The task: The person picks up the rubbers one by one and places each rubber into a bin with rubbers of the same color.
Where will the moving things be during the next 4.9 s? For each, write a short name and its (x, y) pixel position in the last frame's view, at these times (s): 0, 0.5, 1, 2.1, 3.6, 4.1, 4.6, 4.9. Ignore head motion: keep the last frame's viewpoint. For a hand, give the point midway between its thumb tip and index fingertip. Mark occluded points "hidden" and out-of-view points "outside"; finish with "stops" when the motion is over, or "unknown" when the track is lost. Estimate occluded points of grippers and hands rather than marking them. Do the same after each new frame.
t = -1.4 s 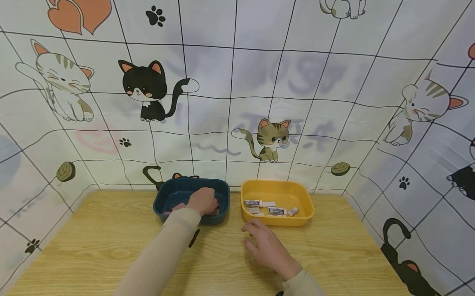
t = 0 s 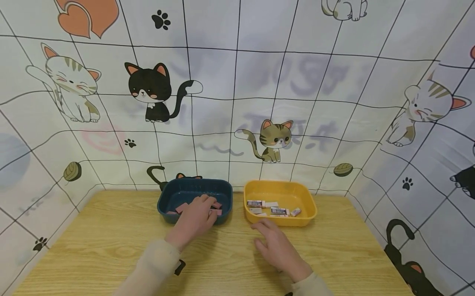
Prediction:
white rubber: hidden (277, 265) (277, 265) (277, 265) (278, 265) (281, 256) (284, 241) (285, 234)
left hand: (218, 208) (220, 212) (221, 220) (237, 240) (244, 249) (243, 248) (245, 245) (246, 244)
right hand: (255, 234) (262, 234) (267, 236) (275, 260) (279, 268) (282, 259) (287, 244) (288, 237)

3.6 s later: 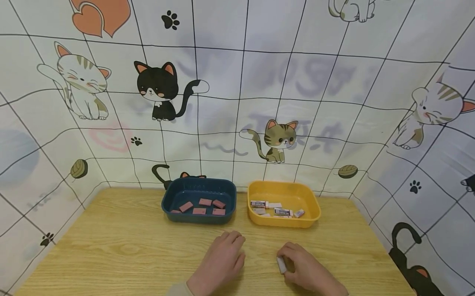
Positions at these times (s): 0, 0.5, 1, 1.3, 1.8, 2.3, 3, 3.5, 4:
white rubber: (282, 265) (285, 256) (289, 241) (289, 234) (290, 221) (291, 215) (292, 208) (291, 206) (287, 204)
left hand: (248, 248) (247, 248) (249, 244) (250, 243) (252, 242) (253, 239) (257, 239) (262, 238) (263, 238)
right hand: (282, 269) (286, 260) (291, 245) (292, 237) (292, 225) (293, 218) (296, 212) (294, 210) (290, 208)

